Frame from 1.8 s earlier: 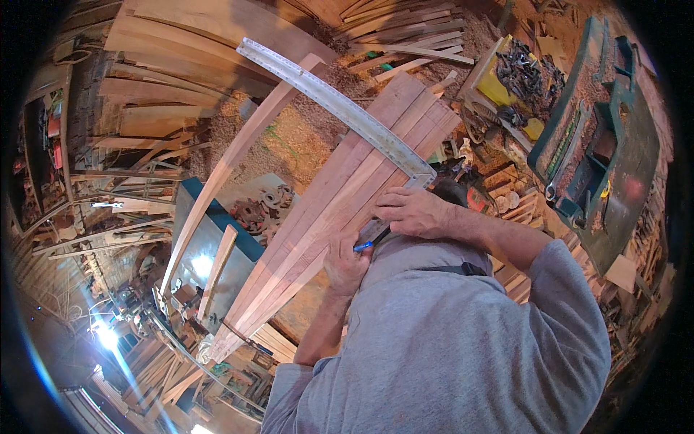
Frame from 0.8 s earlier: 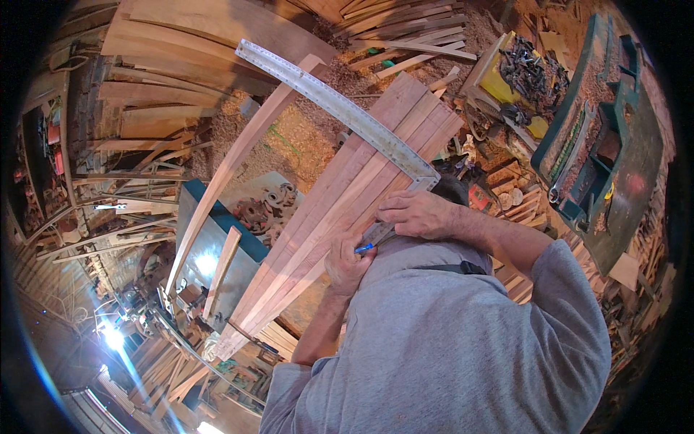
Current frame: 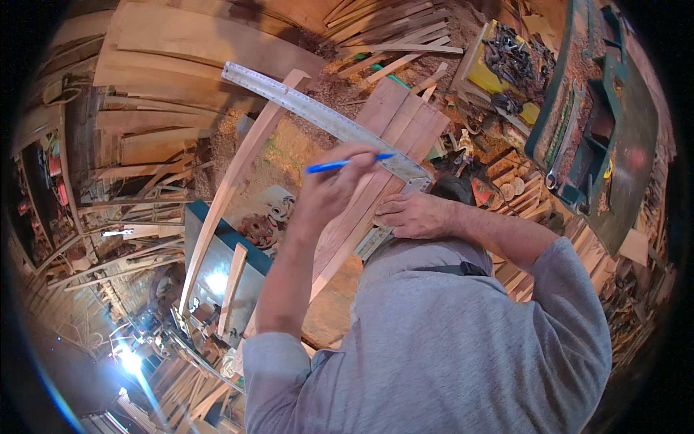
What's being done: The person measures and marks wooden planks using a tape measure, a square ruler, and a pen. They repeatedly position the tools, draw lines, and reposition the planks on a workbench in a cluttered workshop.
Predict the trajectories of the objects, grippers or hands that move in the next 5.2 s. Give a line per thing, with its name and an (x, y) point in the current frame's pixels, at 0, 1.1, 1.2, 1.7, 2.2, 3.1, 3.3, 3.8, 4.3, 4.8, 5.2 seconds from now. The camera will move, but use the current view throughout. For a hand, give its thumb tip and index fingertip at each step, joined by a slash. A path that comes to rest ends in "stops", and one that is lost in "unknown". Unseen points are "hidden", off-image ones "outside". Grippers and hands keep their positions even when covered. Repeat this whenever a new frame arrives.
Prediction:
metal L-shaped square ruler: (337, 124) (325, 113) (316, 107) (326, 115) (325, 114) (372, 143) (371, 142) (374, 143) (351, 127) (344, 132) (239, 190)
blue pen: (345, 164) (384, 127) (370, 116) (398, 135) (388, 126) (348, 98) (349, 98) (355, 99) (309, 100) (364, 242) (328, 254)
left hand: (369, 157)/(374, 152) (393, 139)/(388, 133) (389, 134)/(385, 128) (406, 152)/(403, 142) (402, 146)/(398, 137) (363, 115)/(360, 109) (363, 118)/(360, 115) (364, 118)/(359, 114) (328, 107)/(322, 99) (379, 260)/(368, 226) (332, 261)/(314, 253)
right hand: (402, 237)/(401, 229) (398, 233)/(398, 225) (399, 233)/(400, 226) (400, 234)/(400, 225) (400, 231)/(396, 223) (403, 233)/(404, 225) (403, 234)/(404, 225) (402, 232)/(403, 225) (402, 232)/(405, 225) (378, 255)/(367, 243) (357, 221)/(342, 204)

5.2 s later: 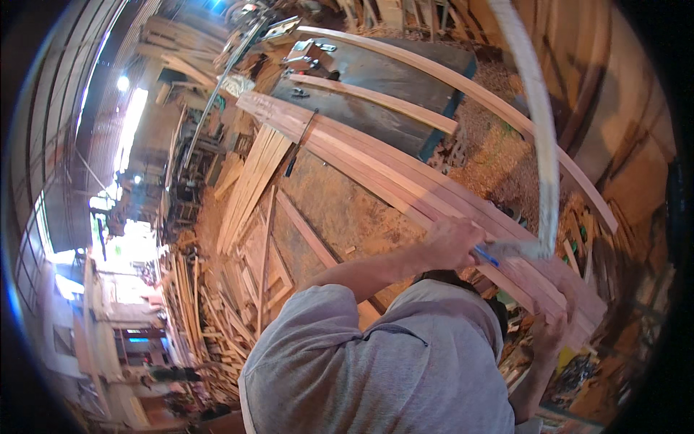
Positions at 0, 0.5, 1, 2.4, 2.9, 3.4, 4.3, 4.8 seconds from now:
metal L-shaped square ruler: (545, 163) (419, 82) (402, 85) (392, 80) stops
blue pen: (486, 256) (423, 121) (386, 95) (389, 236) (323, 193) (255, 130) (261, 163) (280, 138)
yellow tape measure: outside outside outside (390, 255) (324, 206) (333, 157) (292, 102) (332, 128)
left hand: (478, 260)/(483, 239) (422, 131)/(413, 132) (394, 99)/(389, 94) (387, 251)/(389, 246) (325, 205)/(328, 206) (259, 129)/(269, 133) (263, 161)/(268, 164) (284, 139)/(288, 142)
right hand: (537, 302)/(554, 293) (476, 278)/(484, 273) outside (394, 254)/(398, 251) (332, 214)/(334, 205) (338, 161)/(338, 156) (286, 103)/(290, 101) (334, 130)/(341, 127)

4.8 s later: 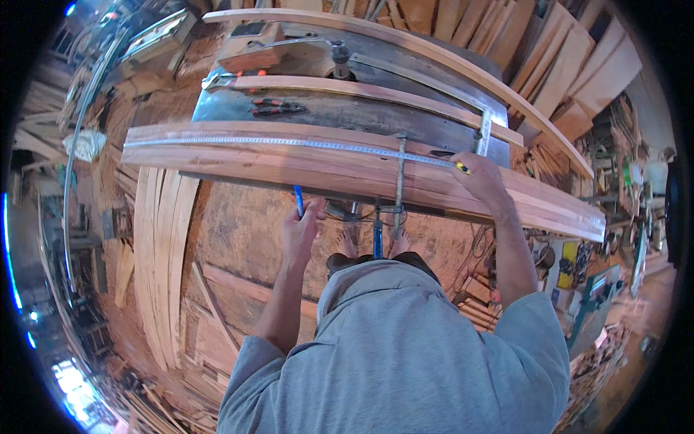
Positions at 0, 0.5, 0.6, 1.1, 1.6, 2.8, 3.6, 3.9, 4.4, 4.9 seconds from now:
blue pen: (299, 202) (343, 165) (340, 166) (338, 166) (391, 166) (405, 174) (332, 213) (267, 219) (354, 221) (379, 229)
yellow tape measure: (462, 167) (476, 180) (475, 180) (475, 179) (470, 179) (466, 180) (399, 213) (299, 212) (375, 243) (396, 247)
left hand: (314, 201)/(319, 203) (350, 169)/(346, 155) (349, 170)/(345, 156) (348, 168)/(344, 156) (406, 166)/(406, 172) (418, 176)/(418, 169) (330, 192)/(343, 185) (277, 198)/(291, 191) (376, 202)/(378, 206) (400, 219)/(403, 225)
right hand: (452, 168)/(455, 162) (469, 181)/(471, 175) (469, 180)/(471, 174) (469, 180)/(471, 176) (467, 181)/(469, 180) (466, 181)/(471, 185) (393, 221)/(397, 211) (355, 233)/(359, 209) (415, 179)/(394, 183) (364, 211)/(358, 200)

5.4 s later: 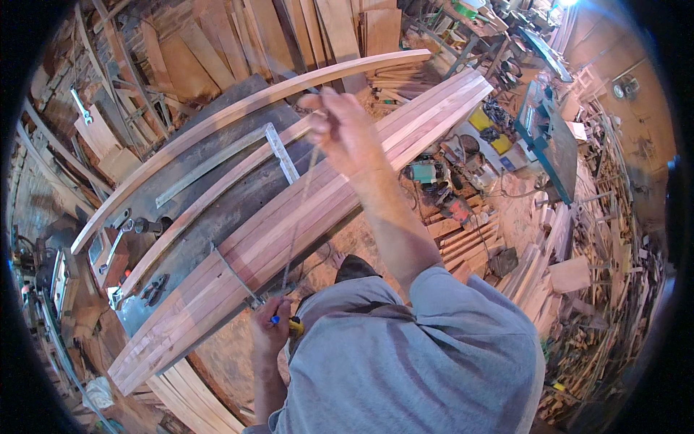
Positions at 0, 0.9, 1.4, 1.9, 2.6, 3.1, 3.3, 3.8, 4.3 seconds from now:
blue pen: (278, 319) (233, 318) (240, 293) (237, 265) (236, 264) (238, 260) (238, 262) (208, 264) (229, 267)
yellow tape measure: (294, 325) (238, 342) (245, 320) (236, 300) (234, 299) (234, 297) (234, 297) (231, 287) (231, 287)
left hand: (284, 302)/(288, 303) (249, 321)/(250, 329) (252, 290)/(250, 300) (240, 266)/(225, 280) (235, 268)/(224, 275) (240, 262)/(226, 270) (241, 262)/(227, 268) (212, 249)/(222, 253) (238, 262)/(239, 256)
right hand: (329, 89)/(321, 95) (436, 116)/(429, 117) (414, 117)/(410, 120) (416, 119)/(421, 126) (342, 171)/(344, 169) (272, 293)/(270, 281) (274, 295)/(271, 285) stops

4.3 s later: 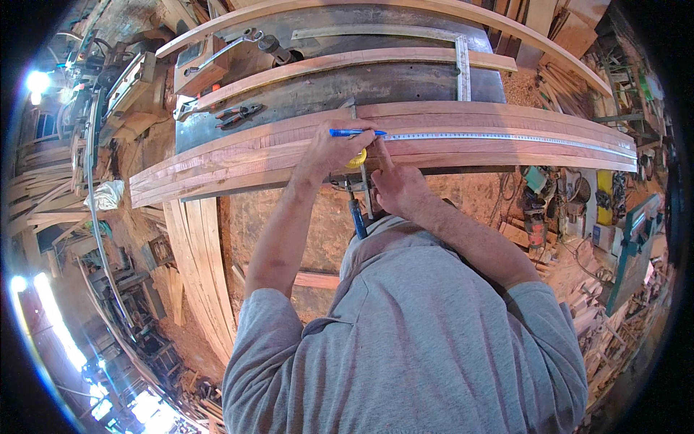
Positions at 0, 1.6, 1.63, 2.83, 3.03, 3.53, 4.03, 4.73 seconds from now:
metal L-shaped square ruler: (407, 30) (407, 30) (407, 30) (406, 30) (408, 20) (423, 149) (410, 154) (403, 151)
blue pen: (356, 132) (366, 158) (365, 161) (368, 66) (316, 127) (353, 247) (409, 185) (407, 183)
yellow tape measure: (357, 156) (363, 157) (362, 159) (375, 70) stops
left hand: (372, 134)/(373, 129) (372, 176)/(365, 141) (375, 179)/(367, 142) (386, 72)/(351, 50) (337, 112)/(319, 105) (355, 243)/(369, 231) (414, 192)/(401, 180) (406, 192)/(396, 175)
right hand: (382, 189)/(384, 178) (379, 194)/(377, 170) (381, 197)/(381, 171) (452, 76)/(459, 62) (462, 61)/(467, 60) (450, 76)/(456, 76) (440, 93)/(453, 96) (436, 96)/(457, 94)

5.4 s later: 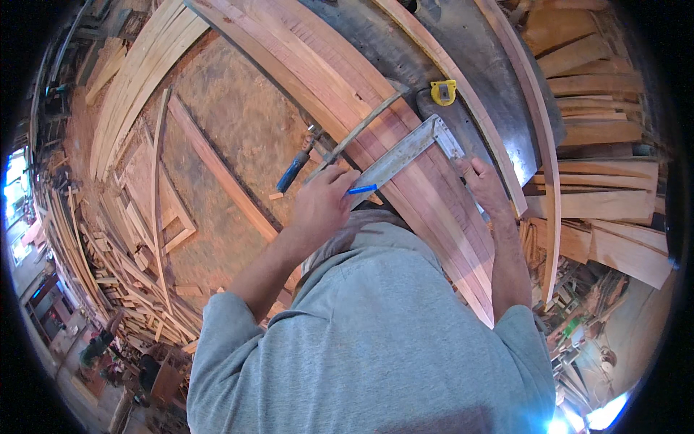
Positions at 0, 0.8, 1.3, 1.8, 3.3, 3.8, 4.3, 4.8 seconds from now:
metal L-shaped square ruler: (388, 166) (374, 180) (372, 177) (375, 174) (298, 33) outside stops
blue pen: (361, 190) (396, 133) (393, 128) (348, 177) (219, 110) (278, 64) (316, 158) (276, 105)
yellow tape measure: (444, 92) (444, 92) (444, 92) (444, 92) (433, 86) (485, 145) (448, 183) (437, 198)
left hand: (353, 190)/(358, 173) (411, 134)/(417, 124) (410, 137)/(414, 124) (368, 174)/(371, 164) (241, 101)/(238, 90) (319, 68)/(325, 69) (329, 168)/(308, 141) (309, 132)/(306, 121)
right hand: (456, 161)/(465, 176) (456, 161)/(462, 175) (455, 161)/(458, 173) (455, 160)/(460, 175) (432, 82)/(454, 85) (489, 135)/(486, 132) (436, 178)/(444, 171) (429, 196)/(439, 190)

